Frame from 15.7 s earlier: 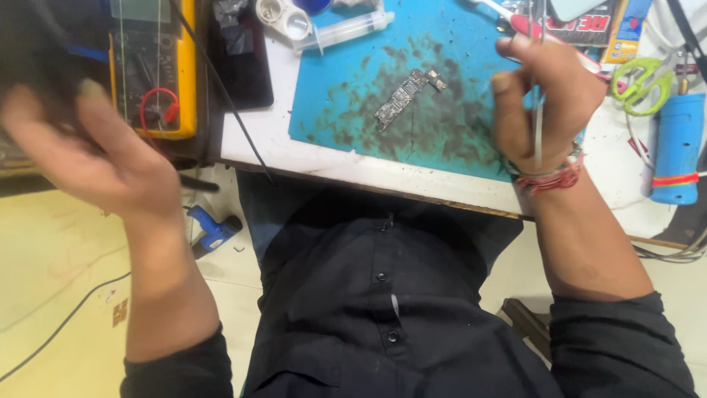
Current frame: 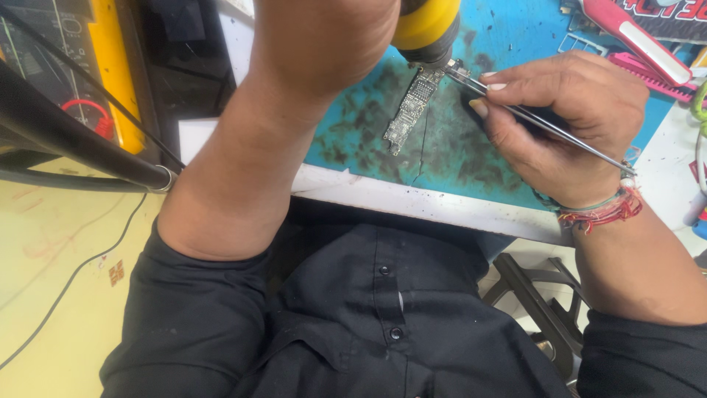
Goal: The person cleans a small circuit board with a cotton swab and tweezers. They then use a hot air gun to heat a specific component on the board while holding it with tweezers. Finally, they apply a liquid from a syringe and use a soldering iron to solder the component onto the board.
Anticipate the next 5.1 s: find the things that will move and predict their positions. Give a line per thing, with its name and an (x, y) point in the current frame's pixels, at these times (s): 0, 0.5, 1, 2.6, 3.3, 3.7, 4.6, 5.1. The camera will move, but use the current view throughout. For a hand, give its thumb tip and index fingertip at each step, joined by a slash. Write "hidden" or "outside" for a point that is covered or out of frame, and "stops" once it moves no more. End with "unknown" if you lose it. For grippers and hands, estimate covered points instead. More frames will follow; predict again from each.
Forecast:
metal tweezers: (539, 121) (542, 120) (565, 85) (559, 68) (559, 78) (451, 109) (533, 123) (537, 119)
clear plastic syringe: hidden hidden hidden (304, 29) hidden hidden (371, 89) (373, 91)
right hand: (484, 100)/(501, 98) (489, 99)/(506, 96) (520, 68)/(529, 59) (514, 54)/(524, 45) (491, 61)/(504, 42) (410, 161)/(430, 89) (483, 124)/(486, 98) (478, 117)/(483, 98)

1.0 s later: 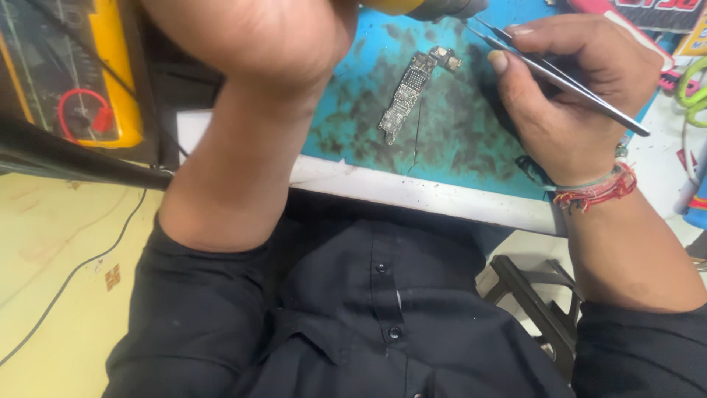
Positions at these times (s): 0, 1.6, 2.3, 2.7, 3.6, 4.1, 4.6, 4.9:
metal tweezers: (558, 77) (552, 61) (552, 70) (446, 102) (527, 114) (531, 109) stops
clear plastic syringe: hidden (299, 24) hidden hidden (366, 81) stops
right hand: (514, 62)/(522, 52) (508, 47)/(517, 38) (485, 54)/(497, 35) (407, 155)/(425, 81) (478, 116)/(480, 89) (472, 109)/(477, 89) stops

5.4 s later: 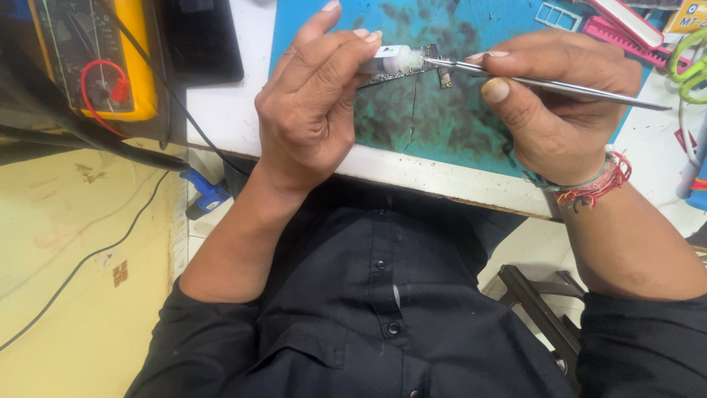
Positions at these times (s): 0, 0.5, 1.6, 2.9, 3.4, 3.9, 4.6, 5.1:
small circuit board: (400, 73) (400, 73) (396, 44) (403, 35) stops
metal tweezers: (547, 84) (547, 82) (571, 40) (513, 69) (513, 68) (513, 67) (515, 66) (574, 17)
left hand: (369, 68)/(376, 41) (367, 66)/(374, 40) (369, 72)/(385, 27) (399, 92)/(388, 46) stops
right hand: (488, 85)/(493, 70) (489, 81)/(495, 66) (622, 58)/(545, 9) (500, 68)/(503, 63) (499, 67)/(503, 63) (502, 65)/(505, 64) (502, 65)/(507, 64) (564, 36)/(562, 24)

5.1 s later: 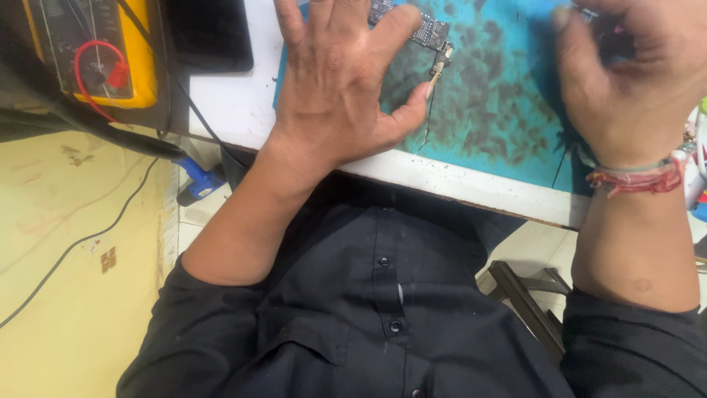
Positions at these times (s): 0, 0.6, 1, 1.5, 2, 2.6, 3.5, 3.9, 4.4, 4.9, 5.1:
small circuit board: (420, 29) (422, 30) (407, 9) (407, 9) (407, 9) (397, 17) stops
metal tweezers: (597, 17) outside outside stops
grey soldering iron: hidden hidden hidden hidden outside (584, 97) (581, 117) stops
left hand: (409, 87)/(404, 35) (416, 90)/(400, 40) (413, 104)/(405, 89) (417, 98)/(406, 90) (438, 300)/(432, 291) (412, 73)/(402, 32) (415, 79)/(413, 24) stops
right hand: (582, 35)/(581, 24) outside unknown

